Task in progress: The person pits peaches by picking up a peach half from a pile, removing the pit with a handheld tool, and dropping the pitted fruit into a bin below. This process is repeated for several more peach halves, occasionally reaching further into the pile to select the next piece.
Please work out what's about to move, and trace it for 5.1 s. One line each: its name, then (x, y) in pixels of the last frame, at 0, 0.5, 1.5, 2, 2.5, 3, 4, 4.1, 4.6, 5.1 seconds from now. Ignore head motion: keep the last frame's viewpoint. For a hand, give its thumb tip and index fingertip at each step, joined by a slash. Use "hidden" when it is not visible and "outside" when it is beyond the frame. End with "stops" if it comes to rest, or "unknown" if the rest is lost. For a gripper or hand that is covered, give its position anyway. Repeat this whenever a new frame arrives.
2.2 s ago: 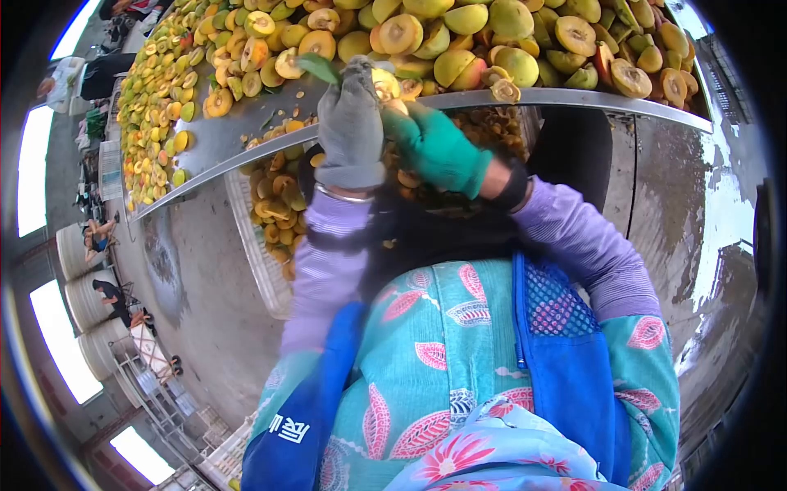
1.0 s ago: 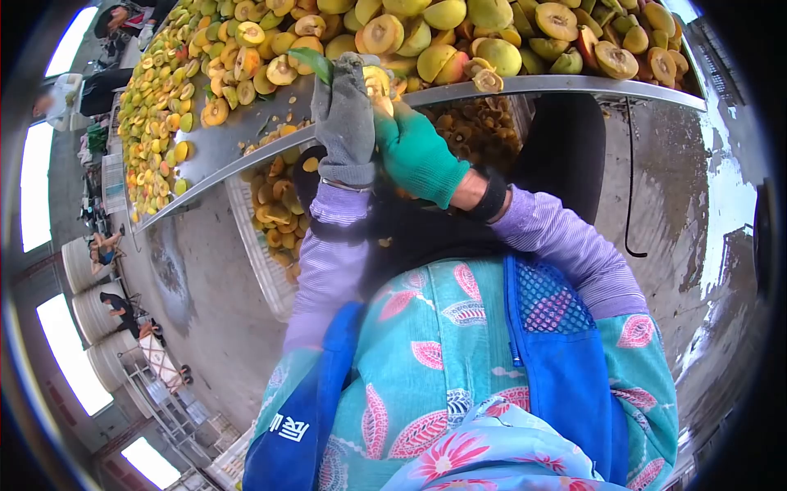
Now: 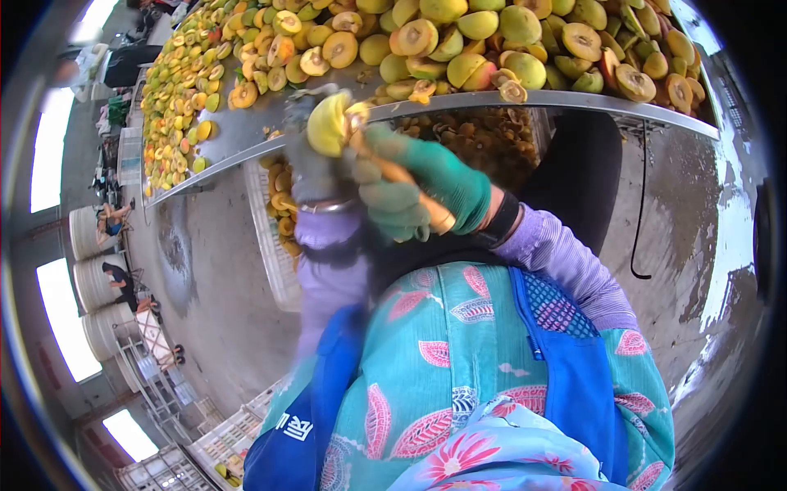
wooden-handled pitting tool: (400, 176) (375, 190) (369, 90) (384, 111) (396, 114) (397, 104) (401, 135) (405, 133) (419, 55) (432, 105)
peach half with leaf: (330, 124) (348, 129) hidden hidden hidden hidden hidden hidden hidden hidden
yellow peach half: (339, 49) (339, 49) (343, 88) (368, 95) (396, 88) (390, 76) (410, 65) (410, 58) (391, 74) (409, 85)
left hand: (312, 104)/(344, 87) (310, 107)/(344, 99) (337, 77)/(327, 65) (346, 78)/(357, 67) (380, 57)/(382, 57) (356, 52)/(371, 53) (396, 47)/(400, 39) (393, 38)/(398, 31) (377, 64)/(379, 48) (368, 63)/(396, 57)
right hand: (373, 130)/(375, 174) (354, 144)/(351, 186) (362, 103)/(389, 104) (376, 121)/(393, 126) (382, 120)/(383, 144) (378, 109)/(382, 116) (392, 74)/(374, 107) (392, 74)/(376, 107) (408, 48)/(411, 89) (420, 111)/(429, 122)

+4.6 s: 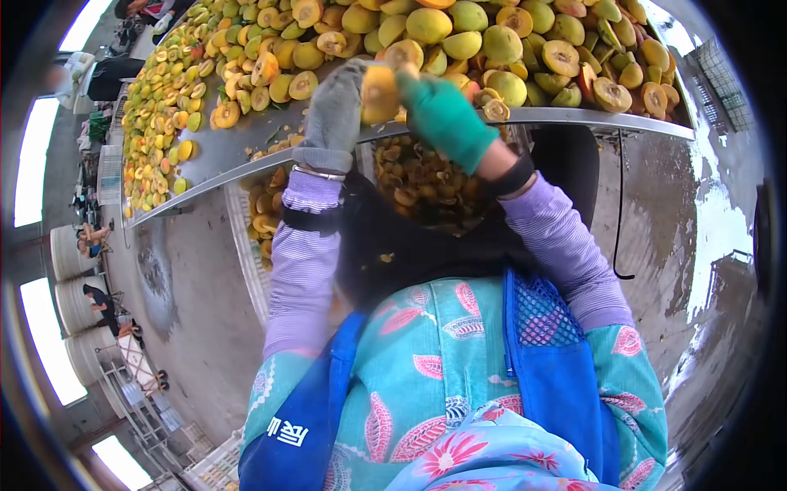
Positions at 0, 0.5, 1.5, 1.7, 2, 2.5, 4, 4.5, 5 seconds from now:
wooden-handled pitting tool: (409, 76) (420, 126) (417, 135) (421, 171) (413, 171) (436, 195) (379, 143) (392, 183) (432, 178)
yellow peach half: (379, 95) (397, 105) (410, 112) (411, 103) (415, 104) (278, 212) hidden hidden hidden
yellow peach half: (303, 86) (303, 86) (303, 86) (303, 86) (303, 86) (303, 86) (374, 121) (395, 120) hidden
left hand: (365, 84)/(368, 69) (358, 84)/(384, 78) (406, 101)/(410, 89) (405, 94)/(415, 77) (409, 67)/(424, 75) (278, 168)/(274, 171) (352, 94)/(377, 101) (410, 103)/(411, 95) (268, 174)/(263, 177)
right hand: (399, 69)/(401, 110) (410, 132)/(417, 142) (410, 129)/(405, 165) (402, 116)/(388, 147) (397, 118)/(389, 156) (424, 160)/(420, 189) (369, 144)/(372, 174) (384, 132)/(373, 173) (425, 140)/(416, 165)

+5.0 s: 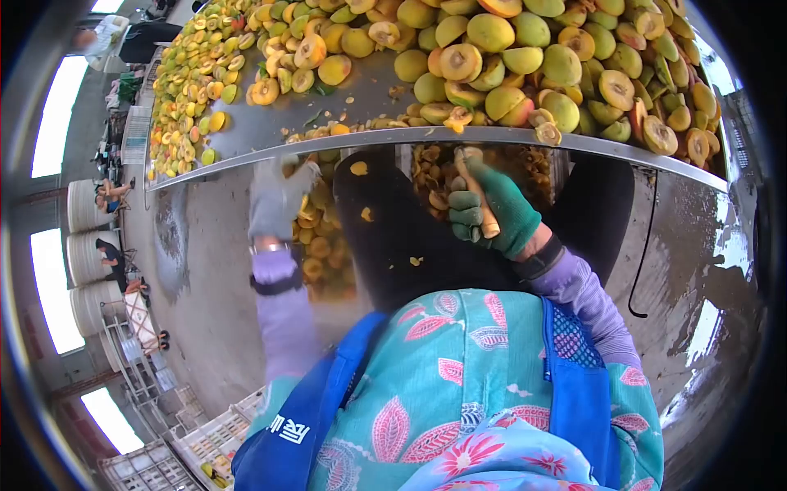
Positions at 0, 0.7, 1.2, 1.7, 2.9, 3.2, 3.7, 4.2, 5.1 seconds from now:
wooden-handled pitting tool: (476, 194) (451, 169) (422, 138) (429, 146) (446, 196) (442, 195) (440, 179) (449, 185) (420, 218)
yellow-green peach half: (334, 70) (390, 91) (385, 125) (421, 137) (453, 129) (446, 120) (463, 110) (463, 123) (314, 186)
left hand: (306, 162)/(299, 163) (397, 101)/(387, 80) (353, 103)/(384, 82) (417, 111)/(418, 93) (433, 97)/(443, 91) (434, 79)/(437, 85) (456, 81)/(460, 76) (466, 87)/(473, 88) (334, 164)/(332, 143)
right hand: (474, 153)/(463, 178) (438, 124)/(432, 155) (414, 147)/(414, 156) (419, 146)/(413, 175) (439, 141)/(420, 176) (433, 132)/(416, 167) (437, 121)/(418, 159) (443, 123)/(430, 159) (405, 166)/(408, 217)

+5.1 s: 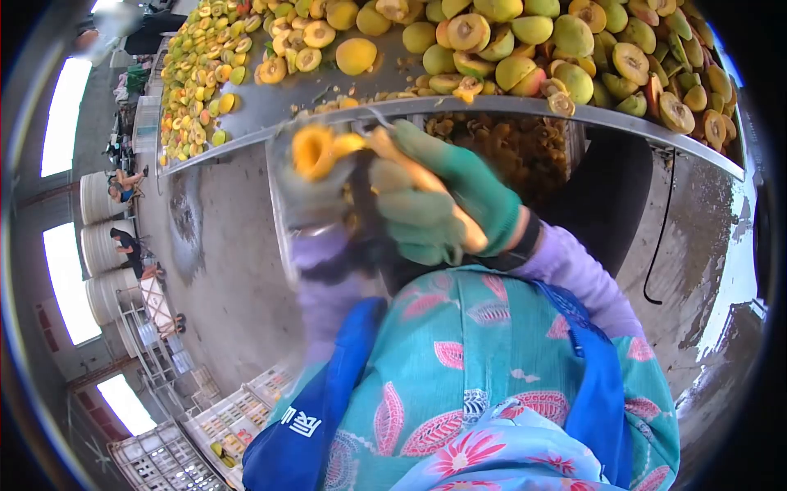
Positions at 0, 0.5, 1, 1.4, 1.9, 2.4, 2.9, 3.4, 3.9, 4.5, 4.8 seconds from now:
wooden-handled pitting tool: (424, 182) (481, 134) (433, 95) (440, 115) (456, 173) (468, 166) (456, 181) (531, 127) (474, 95) (465, 115) (473, 174)
orange-yellow peach half: (355, 55) (366, 45) (412, 86) (416, 101) (442, 97) (454, 99) (310, 174) hidden hidden hidden hidden
yellow peach half: (467, 32) (467, 32) (467, 32) (467, 32) (467, 32) (467, 32) (467, 32) (465, 35) (439, 76) (455, 90) (464, 109)
left hand: (339, 133)/(337, 112) (367, 56)/(364, 40) (403, 74)/(405, 57) (419, 95)/(410, 72) (419, 68)/(425, 66) (426, 55)/(469, 68) (310, 155)/(309, 149) (472, 44)/(453, 15) (417, 47)/(449, 42) (443, 58)/(462, 61) (469, 76)/(477, 80)
right hand: (407, 128)/(411, 179) (466, 102)/(463, 130) (427, 109)/(444, 117) (431, 125)/(437, 142) (441, 123)/(436, 158) (460, 116)/(467, 155) (446, 128)/(443, 182) (534, 85)/(514, 108) (465, 107)/(478, 113) (458, 111)/(449, 145) (465, 115)/(457, 163)

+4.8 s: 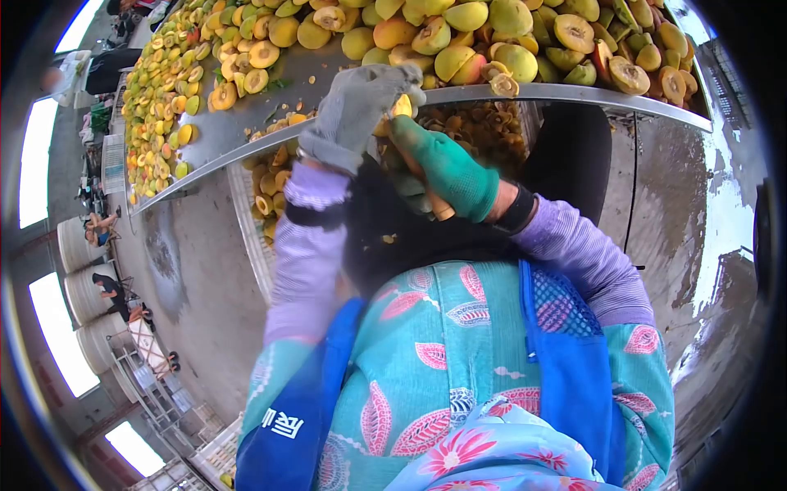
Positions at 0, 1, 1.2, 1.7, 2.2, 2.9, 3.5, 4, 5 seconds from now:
wooden-handled pitting tool: (416, 169) (418, 157) (420, 150) (419, 142) (349, 93) (356, 119) (382, 162) (366, 139) (335, 108)
yellow peach half: (401, 107) (407, 94) (411, 83) hidden hidden hidden hidden hidden hidden
yellow peach half: hidden hidden hidden hidden (277, 84) (340, 101) (367, 90) (333, 88) hidden
yellow peach half: (256, 81) (256, 81) (256, 81) (256, 81) (256, 81) (256, 81) (256, 81) (256, 81) (317, 125)
left hand: (401, 74)/(411, 76) (427, 72)/(429, 84) (426, 57)/(428, 71) (253, 157)/(257, 154) (282, 80)/(285, 73) (301, 79)/(340, 73) (383, 64)/(392, 71) (307, 57)/(345, 65) (296, 102)/(315, 86)
right hand: (399, 113)/(397, 161) (402, 99)/(391, 141) (405, 95)/(392, 132) (413, 106)/(400, 145) (341, 102)/(357, 114) (346, 128)/(366, 125) (361, 106)/(353, 148) (358, 97)/(356, 133) (328, 112)/(346, 117)

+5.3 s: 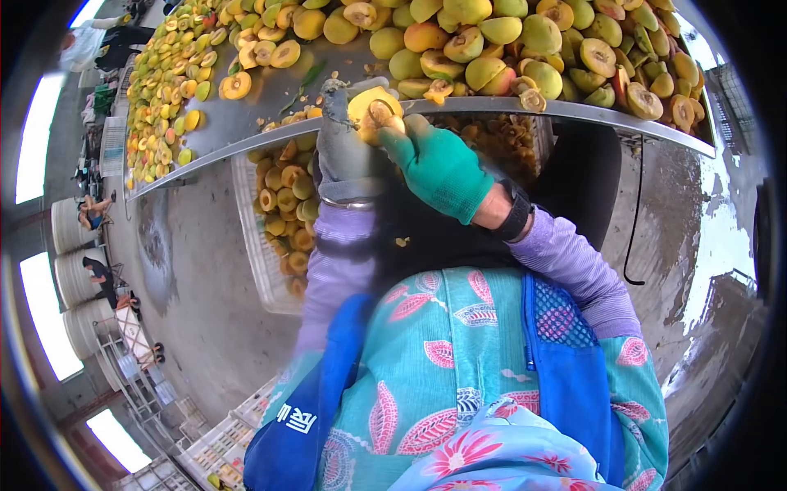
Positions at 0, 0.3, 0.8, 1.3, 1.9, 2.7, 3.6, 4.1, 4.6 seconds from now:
wooden-handled pitting tool: (391, 124) (398, 139) (419, 195) (423, 162) (457, 127) (399, 111) (433, 174) (429, 159) (451, 132)
yellow peach half: (374, 112) (387, 119) (407, 121) (380, 95) hidden hidden hidden hidden hidden
yellow peach half: (285, 54) (285, 54) (285, 54) (285, 54) (299, 43) (386, 100) (431, 103) (316, 139) hidden
left hand: (338, 90)/(379, 86) (355, 87)/(391, 92) (412, 84)/(419, 97) (357, 60)/(384, 67) (313, 52)/(296, 38) (384, 97)/(379, 74) (430, 70)/(438, 75) (299, 117)/(318, 102) (322, 43)/(304, 29)
right hand: (387, 137)/(406, 142) (390, 150)/(408, 153) (398, 139)/(390, 170) (414, 111)/(414, 153) (452, 86)/(439, 120) (390, 118)/(405, 127) (419, 115)/(403, 149) (420, 112)/(418, 155) (444, 93)/(434, 130)

